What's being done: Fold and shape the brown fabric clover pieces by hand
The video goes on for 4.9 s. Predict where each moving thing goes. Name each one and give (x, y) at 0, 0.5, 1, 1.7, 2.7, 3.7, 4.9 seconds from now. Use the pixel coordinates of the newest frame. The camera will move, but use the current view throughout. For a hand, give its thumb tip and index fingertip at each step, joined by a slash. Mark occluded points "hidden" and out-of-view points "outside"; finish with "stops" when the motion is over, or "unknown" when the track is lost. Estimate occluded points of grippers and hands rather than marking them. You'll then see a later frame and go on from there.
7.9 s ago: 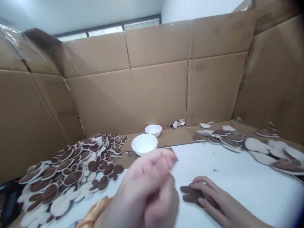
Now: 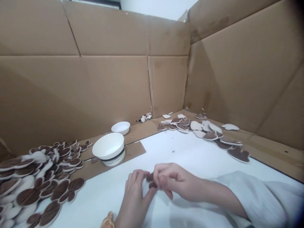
brown bunny-shaped fabric piece: (152, 181) (155, 170) (155, 170) (155, 173) (158, 166) (150, 169) (144, 176)
left hand: (151, 187)/(152, 179) (146, 173)/(146, 170) (147, 172)/(147, 175) (152, 177)/(151, 183) (150, 169)/(149, 171) (144, 171)/(143, 173) (143, 175)/(147, 174)
right hand: (157, 177)/(168, 200) (150, 182)/(150, 169) (152, 181)/(152, 177) (153, 184)/(155, 183) (153, 174)/(151, 175) (161, 162)/(155, 162) (147, 175)/(145, 177)

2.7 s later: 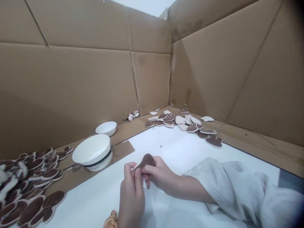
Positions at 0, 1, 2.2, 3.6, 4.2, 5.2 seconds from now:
brown bunny-shaped fabric piece: (147, 163) (139, 167) (134, 175) (140, 175) (142, 171) (145, 169)
left hand: (139, 167)/(138, 170) (133, 170)/(133, 172) (132, 174)/(137, 172) (134, 176)/(141, 170) (134, 176)/(140, 171) (140, 170)/(142, 172)
right hand: (142, 172)/(140, 173) (150, 159)/(144, 160) (137, 174)/(135, 176) (142, 175)/(141, 180) (152, 170)/(155, 174) (153, 163)/(152, 173)

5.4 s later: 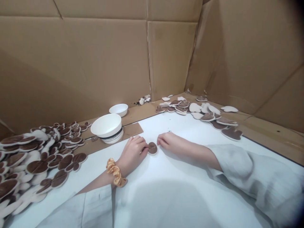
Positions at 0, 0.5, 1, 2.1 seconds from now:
right hand: (161, 140)/(158, 147) (152, 151)/(151, 149) (154, 146)/(154, 149) outside

